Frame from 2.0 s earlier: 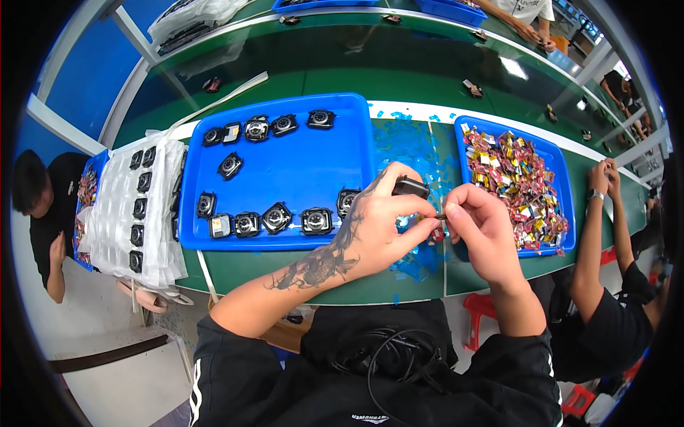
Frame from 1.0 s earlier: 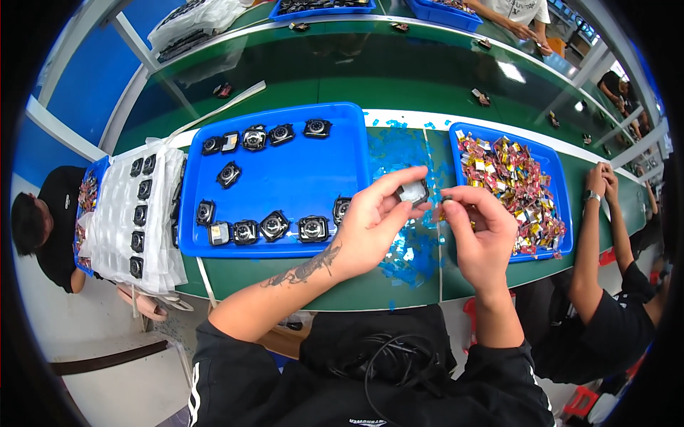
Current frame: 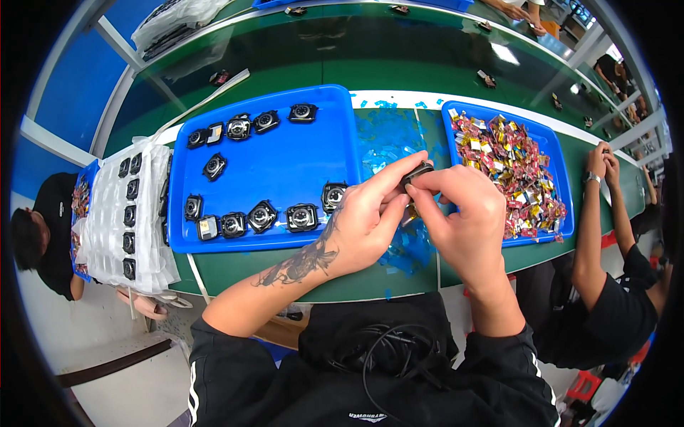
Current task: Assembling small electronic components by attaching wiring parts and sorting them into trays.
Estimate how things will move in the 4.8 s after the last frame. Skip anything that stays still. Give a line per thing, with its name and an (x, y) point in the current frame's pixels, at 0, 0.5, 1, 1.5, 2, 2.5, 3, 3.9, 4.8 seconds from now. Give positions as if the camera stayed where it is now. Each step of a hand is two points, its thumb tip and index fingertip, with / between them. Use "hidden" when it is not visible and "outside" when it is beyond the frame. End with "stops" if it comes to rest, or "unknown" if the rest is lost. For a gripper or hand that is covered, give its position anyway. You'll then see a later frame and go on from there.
black smartwatch case: (417, 175) (413, 171) (421, 174) (419, 196) (431, 185) (389, 156) (408, 73) (447, 68) (447, 68)
red circuit board with battery and wires: (411, 210) (419, 203) (436, 209) (429, 219) (426, 208) (391, 177) (400, 73) (440, 67) (440, 67)
black smartwatch case: (302, 112) (302, 112) (302, 112) (302, 112) (302, 112) (302, 112) (296, 118) (347, 137) (388, 164)
left hand: (402, 202)/(418, 156) (400, 188)/(413, 142) (404, 204)/(425, 184) (410, 215)/(418, 208) (413, 211)/(427, 189) (382, 167)/(384, 116) (319, 140)/(307, 111) (347, 129)/(359, 125) (411, 199)/(417, 190)
right hand: (419, 191)/(424, 186) (446, 187)/(456, 174) (439, 203)/(439, 197) (433, 213)/(438, 202) (424, 207)/(445, 181) (421, 170)/(428, 133) (410, 78)/(423, 74) (493, 143)/(485, 129) (452, 240)/(452, 226)

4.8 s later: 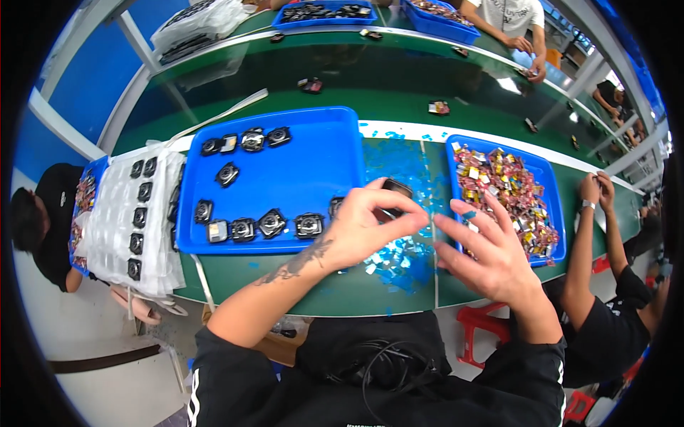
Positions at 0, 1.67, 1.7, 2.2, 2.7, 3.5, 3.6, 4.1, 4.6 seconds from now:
black smartwatch case: (395, 192) (410, 205) (409, 205) (407, 206) (403, 202) (409, 193) (412, 193) (421, 194) (425, 203)
left hand: (415, 225)/(420, 217) (423, 241)/(424, 230) (422, 240)/(425, 230) (420, 234)/(425, 222) (418, 230)/(420, 221) (406, 213)/(412, 167) (405, 216)/(412, 165) (413, 219)/(423, 183) (412, 223)/(423, 189)
right hand: (450, 263)/(451, 250) (437, 230)/(444, 222) (436, 229)/(444, 221) (440, 227)/(443, 222) (445, 199)/(452, 199) (420, 218)/(422, 209) (422, 213)/(426, 205) (421, 209)/(424, 204) (422, 209)/(441, 213)

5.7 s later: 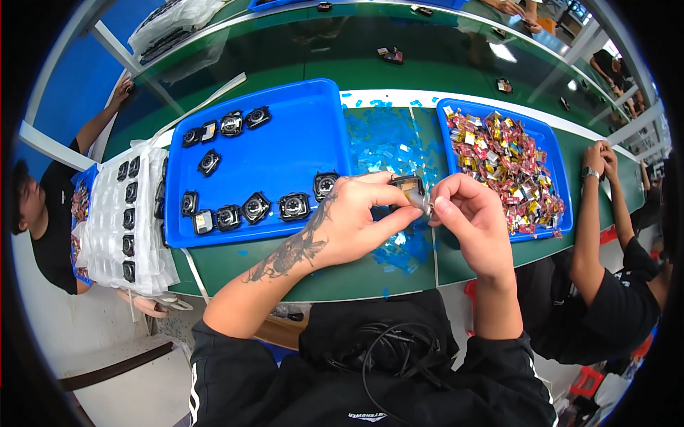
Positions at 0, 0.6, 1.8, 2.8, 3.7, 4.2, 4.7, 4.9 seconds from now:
black smartwatch case: (407, 188) (408, 188) (383, 65) (420, 66) stops
red circuit board with battery and wires: (430, 208) (424, 185) (376, 61) (447, 61) stops
black smartwatch case: (256, 117) (256, 117) (256, 117) (256, 117) (291, 144) (379, 156) (419, 180) (412, 181)
red circuit board with battery and wires: hidden hidden hidden hidden (546, 189) (557, 195) (436, 206) (432, 200)
left hand: (406, 215)/(411, 202) (410, 207)/(421, 170) (392, 177)/(389, 138) (378, 154)/(372, 129) (281, 154)/(290, 126) (372, 156)/(375, 126) (430, 219)/(432, 205) (427, 209)/(428, 204)
right hand: (434, 205)/(438, 206) (422, 197)/(444, 180) (382, 70)/(392, 58) (394, 182)/(403, 176) (549, 193)/(552, 186) (560, 200)/(561, 195) (444, 199)/(452, 191) (437, 188)/(444, 183)

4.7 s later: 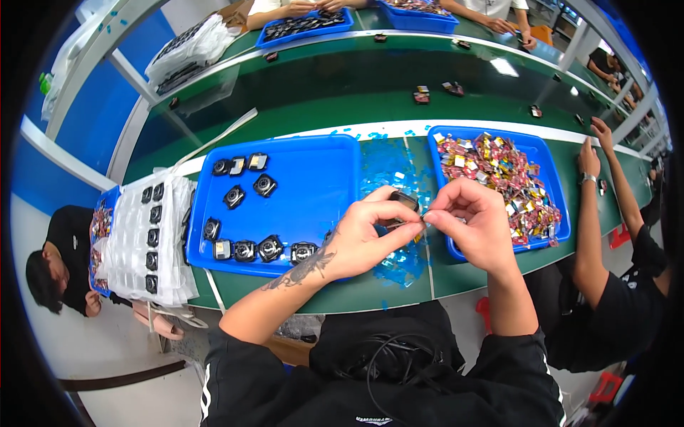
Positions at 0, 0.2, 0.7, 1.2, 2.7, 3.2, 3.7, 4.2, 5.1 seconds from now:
black smartwatch case: (403, 202) (391, 203) (372, 195) (372, 195) (388, 203) (389, 204) (395, 208) (407, 223) (410, 213)
red circuit board with battery and wires: (421, 224) (401, 217) (369, 218) (397, 214) (384, 228) (392, 227) (406, 233) (409, 240) (395, 223)
left hand: (417, 236)/(419, 223) (413, 227)/(415, 223) (398, 206)/(409, 207) (388, 198)/(400, 175) (405, 223)/(411, 189) (404, 219)/(406, 179) (405, 232)/(416, 214) (409, 249)/(418, 236) (404, 237)/(417, 203)
right hand: (428, 218)/(434, 209) (420, 208)/(427, 203) (433, 214)/(426, 201) (451, 209)/(449, 202) (412, 213)/(414, 207) (430, 213)/(447, 194) (430, 232)/(432, 223) (425, 239)/(436, 229) (413, 228)/(433, 207)

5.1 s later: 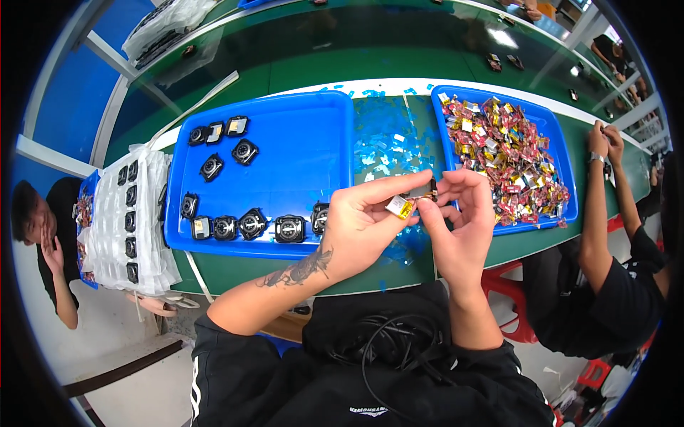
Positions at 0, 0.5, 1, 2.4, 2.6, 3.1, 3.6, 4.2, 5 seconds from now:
black smartwatch case: (430, 190) (379, 48) (452, 58) stops
red circuit board with battery and wires: (410, 202) (365, 45) (445, 51) stops
black smartwatch case: (245, 152) (250, 149) (255, 147) (408, 188) (409, 197) (400, 213) (397, 198) (384, 167) (372, 158)
red circuit board with battery and wires: hidden hidden hidden (429, 176) (426, 185) (417, 191) (423, 228) (417, 195) (441, 175)
left hand: (411, 212)/(426, 172) (250, 161)/(259, 136) (251, 156)/(251, 142) (412, 205)/(432, 199) (413, 217)/(434, 205) (418, 215)/(405, 202) (414, 230)/(423, 218) (406, 206)/(404, 191) (388, 179)/(387, 130)
right hand: (420, 202)/(445, 178) (395, 66)/(399, 48) (428, 46)/(434, 44) (451, 164)/(439, 166) (439, 176)/(428, 175) (432, 178)/(420, 182) (425, 190)/(407, 185) (419, 186)/(417, 192) (443, 170)/(442, 161)

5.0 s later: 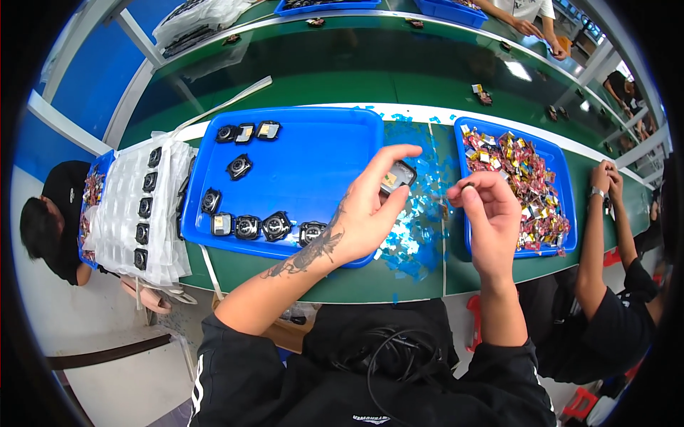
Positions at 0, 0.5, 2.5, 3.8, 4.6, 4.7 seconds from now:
black smartwatch case: (397, 177) (435, 188) (438, 192) (434, 192) (435, 211) (436, 212)
red circuit board with battery and wires: (457, 199) (416, 229) (432, 219) (442, 234) stops
left hand: (408, 198)/(411, 154) (418, 213)/(426, 181) (425, 213)/(434, 185) (415, 210)/(440, 191) (424, 232)/(433, 218) (424, 232)/(433, 219)
right hand: (460, 194)/(459, 186) (435, 203)/(431, 199) (441, 209)/(445, 202) (451, 232)/(453, 221) (454, 237)/(458, 216) (455, 238)/(460, 217)

